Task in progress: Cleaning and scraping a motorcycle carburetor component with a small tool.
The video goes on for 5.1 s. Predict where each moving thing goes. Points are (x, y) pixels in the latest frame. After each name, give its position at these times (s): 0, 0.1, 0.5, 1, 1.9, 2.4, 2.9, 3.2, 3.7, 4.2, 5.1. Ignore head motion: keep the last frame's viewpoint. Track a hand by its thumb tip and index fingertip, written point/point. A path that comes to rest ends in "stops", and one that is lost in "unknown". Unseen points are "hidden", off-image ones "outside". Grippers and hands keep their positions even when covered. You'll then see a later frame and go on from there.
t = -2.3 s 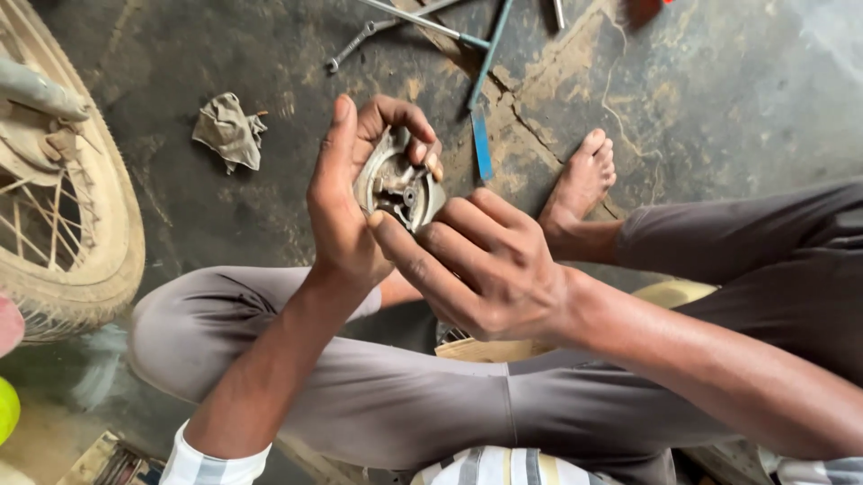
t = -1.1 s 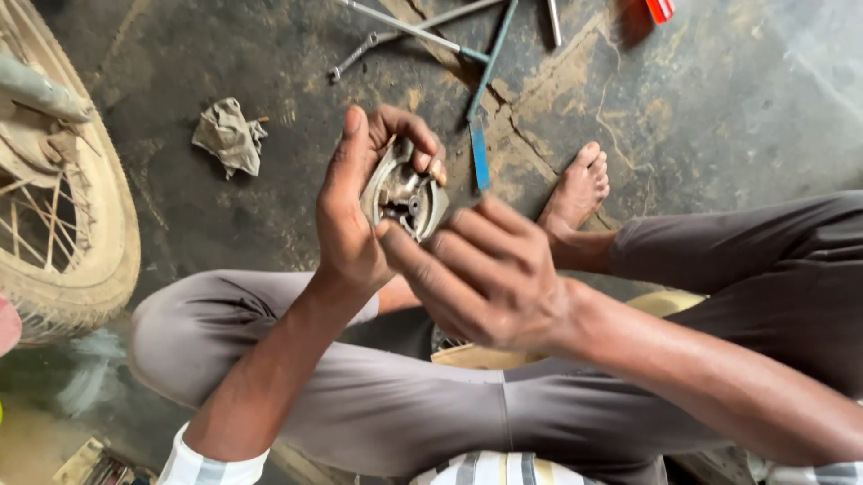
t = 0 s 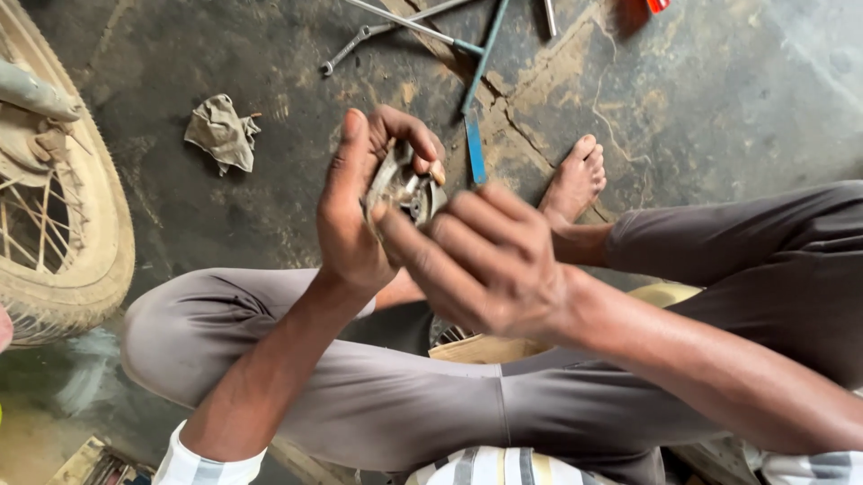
left hand: (338, 119)/(415, 165) (346, 126)/(418, 161) (342, 122)/(420, 166) (372, 127)/(415, 172) (366, 138)/(407, 167) (372, 146)/(412, 161) (380, 143)/(418, 174) (386, 143)/(417, 170) (395, 144)/(429, 162) stops
right hand: (418, 243)/(387, 206) (414, 268)/(381, 219) (413, 272)/(384, 224) (416, 260)/(387, 220) (416, 261)/(397, 218) (411, 273)/(391, 230) (412, 260)/(392, 223) (414, 268)/(394, 237) (421, 262)/(393, 234) (419, 264)/(392, 233) (417, 260)/(385, 221)

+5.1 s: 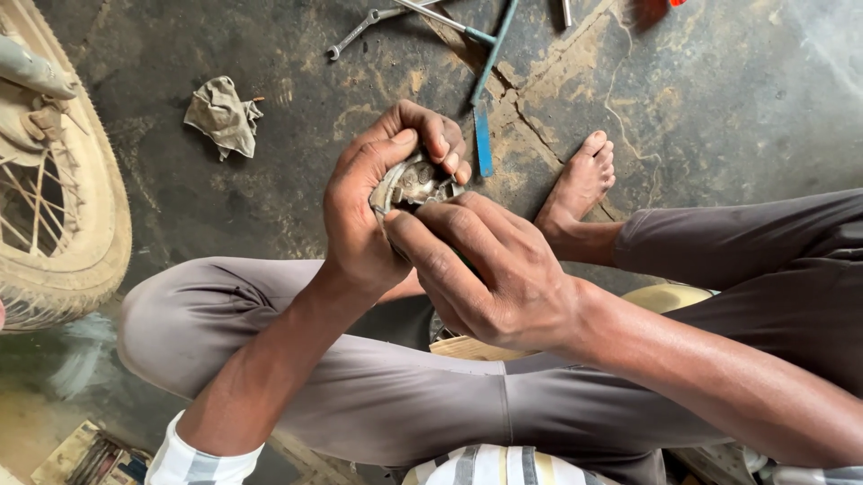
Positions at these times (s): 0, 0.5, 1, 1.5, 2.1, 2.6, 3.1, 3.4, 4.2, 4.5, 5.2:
metal carburetor float bowl: (415, 190) (412, 195) (419, 197) (416, 197) (421, 198) (416, 198) (417, 200) (415, 205) (410, 214) (409, 207) (406, 196)
left hand: (403, 138)/(429, 166) (388, 131)/(418, 142) (403, 134)/(428, 154) (400, 139)/(426, 163) (408, 148)/(438, 160) (407, 152)/(437, 163) (409, 153)/(435, 180) (407, 151)/(437, 176) (401, 146)/(434, 170) (396, 145)/(426, 167) (348, 98)/(402, 154)
right hand: (425, 254)/(395, 213) (424, 263)/(401, 226) (420, 265)/(396, 228) (422, 251)/(405, 213) (420, 247)/(408, 215) (430, 244)/(415, 210) (435, 235)/(419, 202) (429, 244)/(414, 213) (434, 220)/(422, 186) (433, 240)/(417, 206) (420, 285)/(390, 244)

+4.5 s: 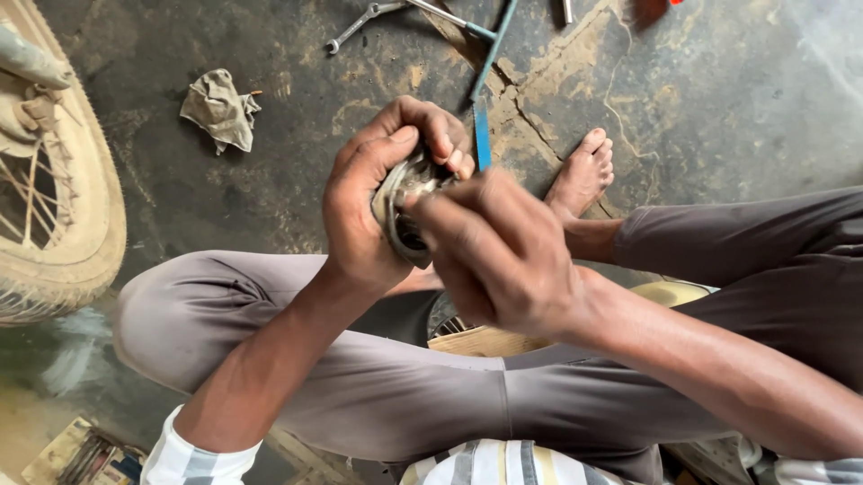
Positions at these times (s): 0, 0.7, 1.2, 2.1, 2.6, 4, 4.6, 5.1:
metal carburetor float bowl: (411, 197) (408, 186) (402, 190) (404, 192) (406, 192) (405, 189) (394, 194) (387, 193)
left hand: (399, 133)/(430, 156) (350, 84)/(405, 142) (344, 86)/(399, 156) (360, 100)/(398, 159) (366, 100)/(400, 163) (372, 107)/(400, 171) (356, 108)/(384, 163) (344, 111)/(378, 155)
right hand: (436, 231)/(420, 196) (422, 277)/(393, 234) (436, 264)/(405, 229) (429, 264)/(400, 232) (441, 269)/(397, 234) (424, 266)/(389, 217) (415, 270)/(395, 244) (431, 267)/(404, 233)

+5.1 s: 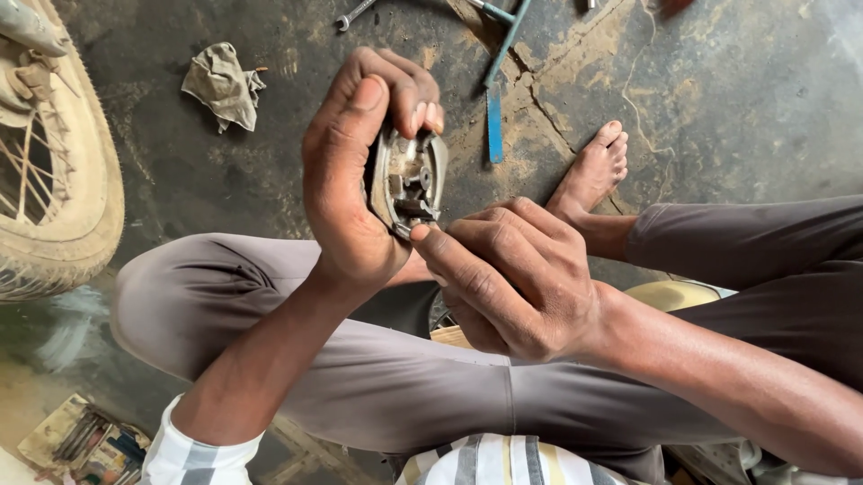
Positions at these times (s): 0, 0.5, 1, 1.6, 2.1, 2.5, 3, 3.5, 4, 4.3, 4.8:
metal carburetor float bowl: (407, 179) (419, 195) (415, 195) (401, 166) (400, 171) (380, 164) (381, 166) (382, 170) (389, 175) (403, 174) (400, 172)
small green-handled screwdriver: (475, 260) (481, 253) (488, 245) (480, 256) (474, 263) (474, 263) (474, 262) (478, 254) hidden hidden hidden
left hand: (367, 89)/(400, 139) (394, 114)/(425, 154) (378, 109)/(429, 137) (354, 71)/(390, 122) (362, 75)/(383, 112) (329, 66)/(358, 102) (322, 60)/(356, 121) (324, 56)/(361, 123) (340, 61)/(374, 113) (359, 63)/(388, 125) (351, 59)/(382, 123)
right hand: (446, 259)/(423, 223) (445, 201)/(446, 153) (450, 213)/(438, 171) (432, 264)/(412, 215) (431, 271)/(411, 224) (446, 249)/(426, 214) (439, 250)/(418, 217) (452, 248)/(424, 219) (446, 262)/(422, 230) (425, 257)/(400, 224) (435, 261)/(416, 227)

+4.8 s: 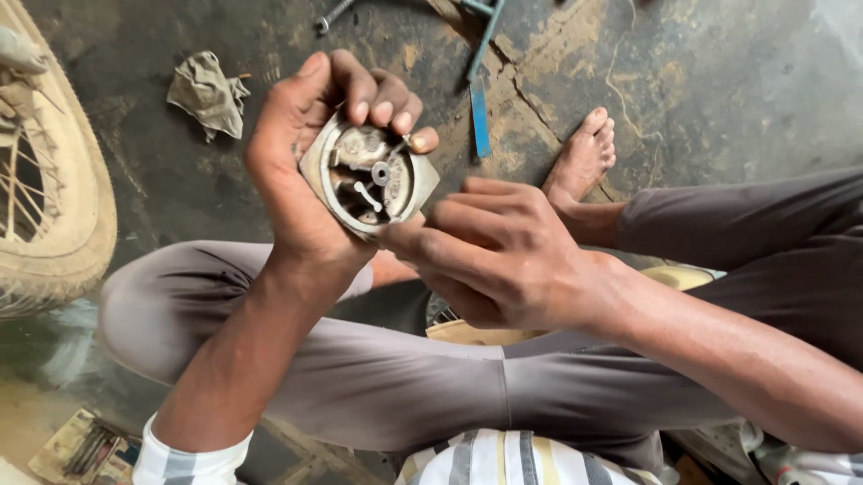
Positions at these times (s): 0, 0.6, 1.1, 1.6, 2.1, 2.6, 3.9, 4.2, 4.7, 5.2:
metal carburetor float bowl: (369, 174) (368, 171) (334, 168) (339, 168) (342, 166) (335, 173) (355, 177) (351, 173) (349, 174) (355, 169)
left hand: (310, 63)/(348, 126) (307, 59)/(348, 129) (246, 34)/(307, 118) (253, 36)/(313, 120) (257, 33)/(316, 117) (244, 43)/(311, 128) (276, 31)/(342, 135) (266, 36)/(332, 124) (262, 42)/(328, 130) (277, 32)/(335, 123)
right hand: (413, 262)/(389, 228) (401, 258)/(367, 226) (409, 245)/(381, 211) (397, 250)/(373, 230) (402, 251)/(379, 224) (417, 240)/(386, 217) (412, 268)/(380, 245) stops

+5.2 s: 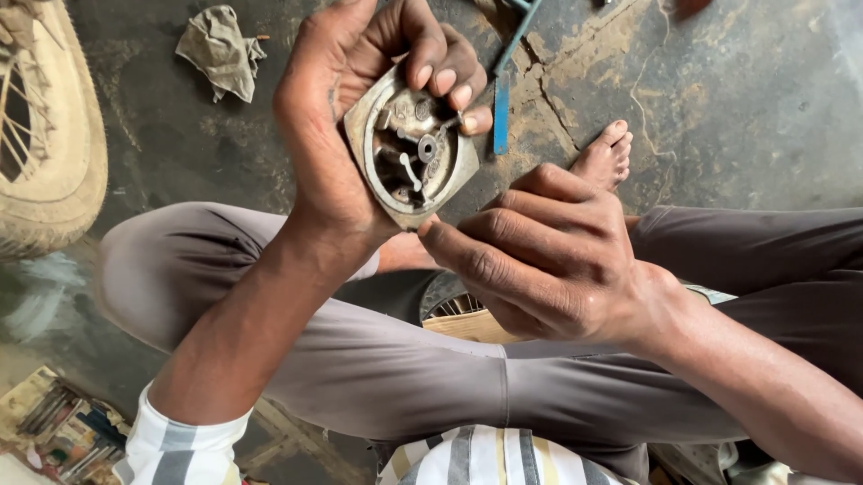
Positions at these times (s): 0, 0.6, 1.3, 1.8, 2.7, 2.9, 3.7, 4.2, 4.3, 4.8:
left hand: outside/(399, 94) outside/(395, 89) outside/(393, 93) outside/(391, 100) (326, 11)/(378, 98) (326, 6)/(383, 96) (341, 8)/(387, 95) (361, 20)/(392, 106) (362, 10)/(408, 103) (330, 1)/(386, 106)
right hand: (452, 257)/(423, 227) (450, 251)/(421, 219) (451, 245)/(425, 224) (445, 253)/(421, 221) (468, 241)/(420, 216) (455, 245)/(425, 217) (467, 240)/(419, 213) (455, 259)/(419, 217) (441, 261)/(405, 215) (458, 246)/(425, 217)

